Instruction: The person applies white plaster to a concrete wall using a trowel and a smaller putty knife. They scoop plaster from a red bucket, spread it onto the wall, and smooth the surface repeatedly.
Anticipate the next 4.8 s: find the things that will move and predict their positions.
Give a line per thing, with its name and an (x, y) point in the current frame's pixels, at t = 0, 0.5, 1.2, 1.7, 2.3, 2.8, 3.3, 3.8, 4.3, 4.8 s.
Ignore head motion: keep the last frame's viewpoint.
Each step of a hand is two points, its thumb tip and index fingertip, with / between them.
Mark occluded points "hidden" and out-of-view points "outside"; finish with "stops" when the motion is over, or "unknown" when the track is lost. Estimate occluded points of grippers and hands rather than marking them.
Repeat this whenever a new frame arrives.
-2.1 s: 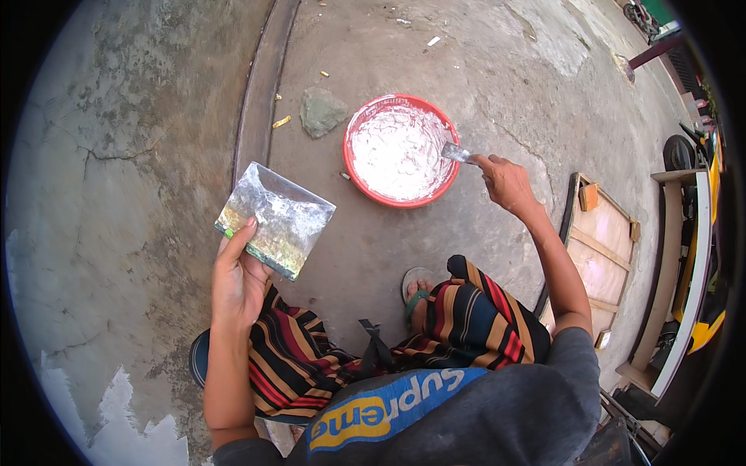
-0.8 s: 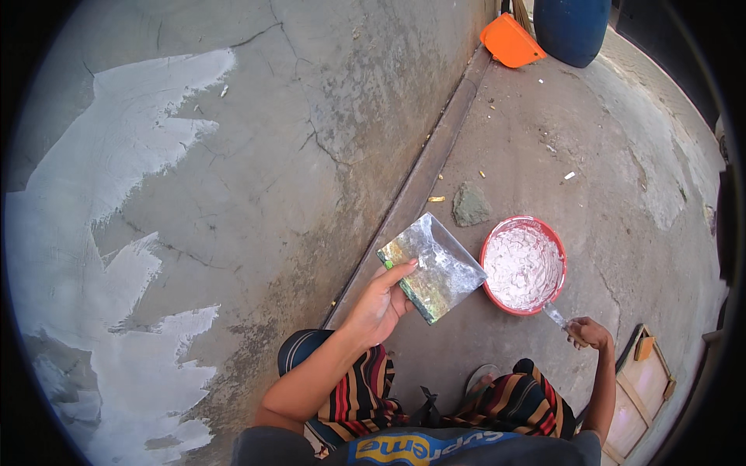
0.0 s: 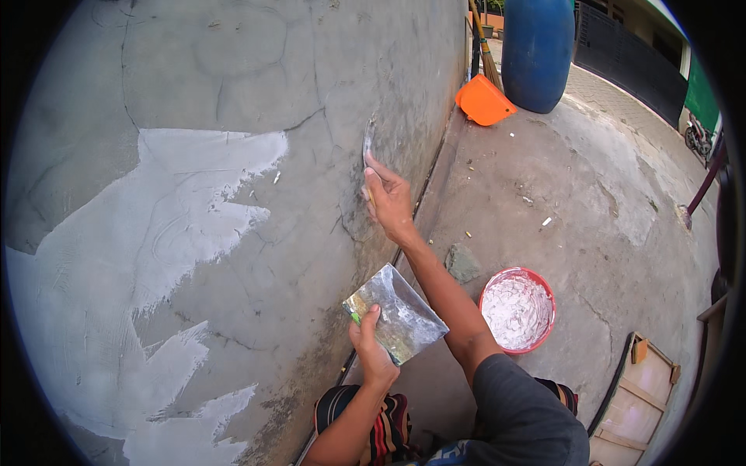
small wooden-handled putty knife: (368, 161) (382, 177) (381, 154) (387, 161) (400, 142) (390, 159) (392, 160) (370, 124) (313, 39) (296, 43)
left hand: (371, 307)/(373, 299) (376, 308)/(379, 300) (376, 306)/(379, 299) (375, 306)/(379, 297) (379, 306)/(384, 298) (378, 306)/(385, 298) (379, 306)/(385, 299) (376, 305)/(381, 298) (381, 299)/(387, 293) (381, 298)/(387, 292)
right hand: (369, 188)/(368, 168) (386, 180)/(383, 164) (383, 168)/(380, 153) (390, 162)/(387, 150) (399, 153)/(396, 144) (390, 165)/(388, 154) (393, 165)/(392, 156) (379, 150)/(371, 121) (334, 69)/(324, 45) (312, 74)/(300, 49)

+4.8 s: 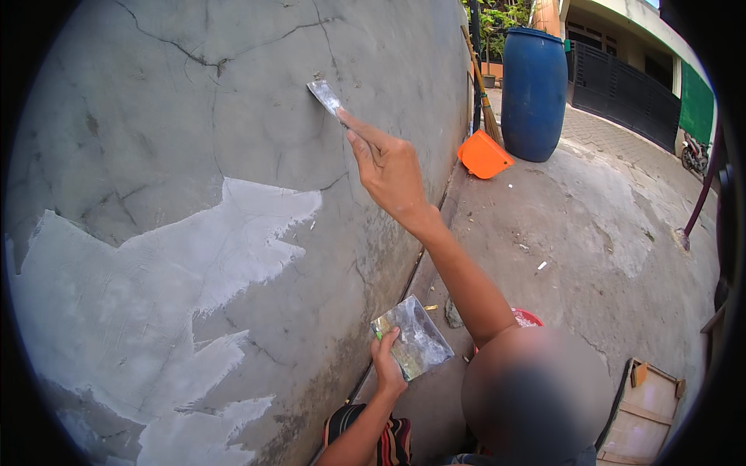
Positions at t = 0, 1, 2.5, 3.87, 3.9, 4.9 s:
wide rectangular metal trowel: (413, 338) (413, 335) (417, 332) (410, 334) (409, 334) (443, 378)
small wooden-handled putty knife: (339, 114) (303, 84) (308, 50) (442, 202) (453, 202) (526, 347)
left hand: (391, 327)/(396, 323) (395, 324)/(402, 321) (401, 323)/(408, 322) (395, 326)/(406, 320) (394, 325)/(405, 318) (435, 369)/(442, 371)
right hand: (351, 142)/(341, 119) (316, 98)/(308, 77) (311, 72)/(308, 56) (437, 197)/(450, 191) (450, 202)/(460, 195) (532, 345)/(531, 344)

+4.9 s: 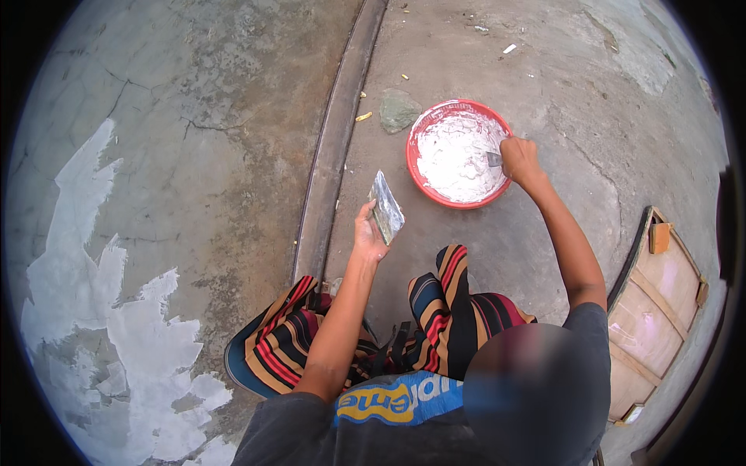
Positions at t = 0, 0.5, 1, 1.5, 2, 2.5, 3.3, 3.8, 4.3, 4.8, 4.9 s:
wide rectangular metal trowel: (386, 207) (402, 204) (404, 206) (415, 201) (417, 201) (351, 208) (274, 270) (283, 289) (286, 295) (267, 272) (266, 275)
small wooden-handled putty knife: (501, 160) (494, 168) (487, 173) (475, 175) (473, 169) (476, 144) (247, 98) (227, 137) (226, 144) (227, 147) (233, 149)
left hand: (370, 199)/(385, 198) (391, 193)/(404, 197) (394, 196)/(405, 201) (403, 195)/(420, 185) (403, 196)/(421, 186) (336, 208)/(347, 201) (253, 275)/(249, 244) (261, 294)/(261, 261) (264, 299)/(264, 263) (246, 277)/(245, 243) (246, 278)/(245, 244)
right hand: (509, 158)/(508, 156) (503, 164)/(501, 163) (497, 174)/(497, 174) (485, 179)/(483, 173) (477, 171)/(478, 170) (488, 155)/(475, 143) (249, 102)/(246, 95) (235, 153)/(229, 132) (238, 157)/(229, 140) (239, 156)/(229, 142) (245, 157)/(236, 143)

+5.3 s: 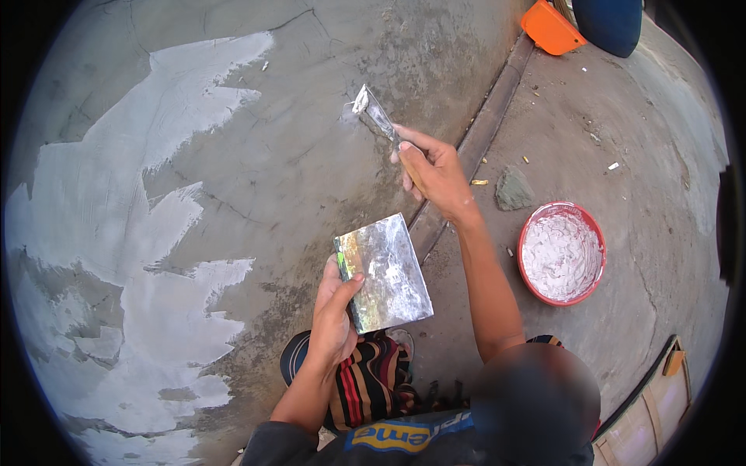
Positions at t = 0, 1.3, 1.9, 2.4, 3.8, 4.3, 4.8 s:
wide rectangular metal trowel: (384, 274) (372, 231) (348, 225) (332, 233) (324, 246) (329, 248) (334, 248)
small wooden-handled putty knife: (394, 136) (457, 242) (486, 208) (384, 146) (376, 162) (391, 140) (366, 158)
left hand: (361, 274)/(360, 247) (353, 227)/(338, 204) (322, 224)/(319, 207) (306, 239)/(300, 217) (294, 252)/(289, 226) (299, 252)/(296, 226) (302, 252)/(295, 225)
right hand: (402, 144)/(390, 129) (489, 256)/(467, 239) (500, 216)/(483, 201) (383, 162)/(386, 141) (386, 176)/(381, 149) (405, 164)/(389, 137) (362, 181)/(366, 154)

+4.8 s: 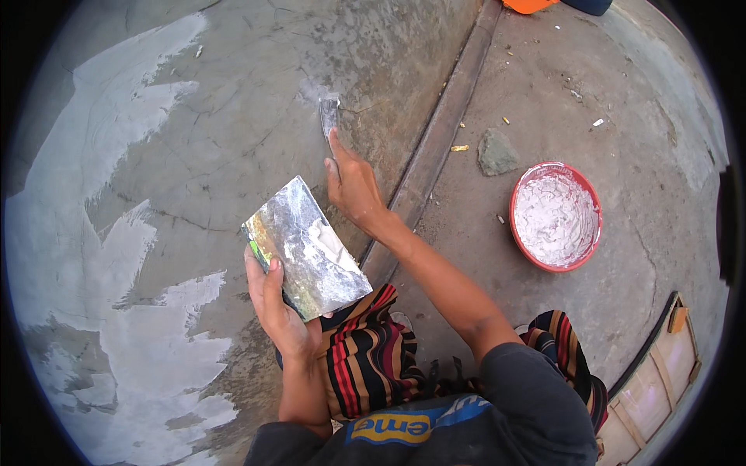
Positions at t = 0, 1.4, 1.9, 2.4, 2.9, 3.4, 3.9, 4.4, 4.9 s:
small wooden-handled putty knife: (331, 140) (335, 148) (355, 131) (360, 141) (356, 165) (366, 152) (352, 164) (372, 136) (355, 137)
right hand: (330, 166)/(331, 136) (332, 173)/(338, 139) (362, 154)/(357, 130) (371, 160)/(364, 137) (360, 180)/(358, 152) (359, 164)/(359, 138) (348, 183)/(350, 156) (366, 139)/(363, 126) (353, 161)/(353, 130)

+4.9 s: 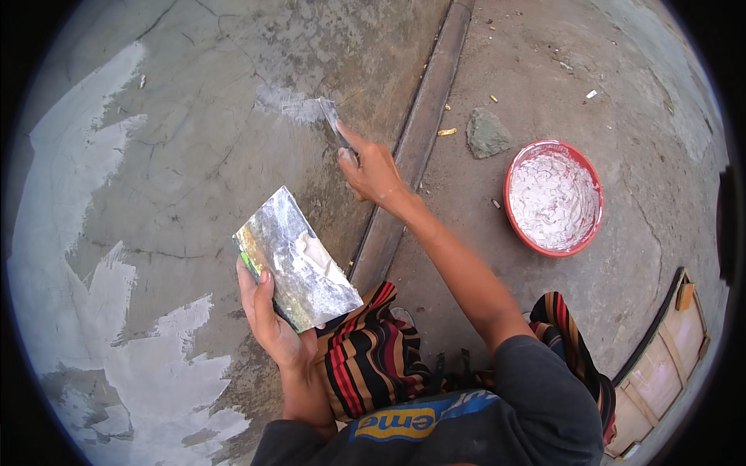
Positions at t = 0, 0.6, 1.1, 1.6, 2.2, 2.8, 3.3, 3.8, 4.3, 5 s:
wide rectangular metal trowel: (296, 260) (294, 260) (317, 231) (319, 224) (308, 226) (310, 234) (314, 238) (315, 235) (321, 235) (324, 242)
small wooden-handled putty knife: (339, 134) (337, 152) (380, 134) (401, 217) (445, 185) (345, 142) (359, 138) (357, 139) (355, 145) (381, 138)
left hand: (264, 276)/(254, 242) (263, 274)/(254, 243) (285, 235)/(276, 217) (300, 225)/(279, 202) (278, 228)/(265, 210) (283, 237)/(274, 217) (287, 241)/(273, 219) (288, 240)/(276, 218) (291, 238)/(280, 215) (294, 244)/(281, 220)
right hand: (340, 159)/(337, 127) (345, 170)/(339, 138) (398, 150)/(377, 130) (432, 225)/(403, 210) (451, 187)/(428, 180) (347, 162)/(346, 133) (374, 152)/(362, 130) (363, 161)/(359, 136) (363, 163)/(355, 137) (381, 152)/(376, 134)

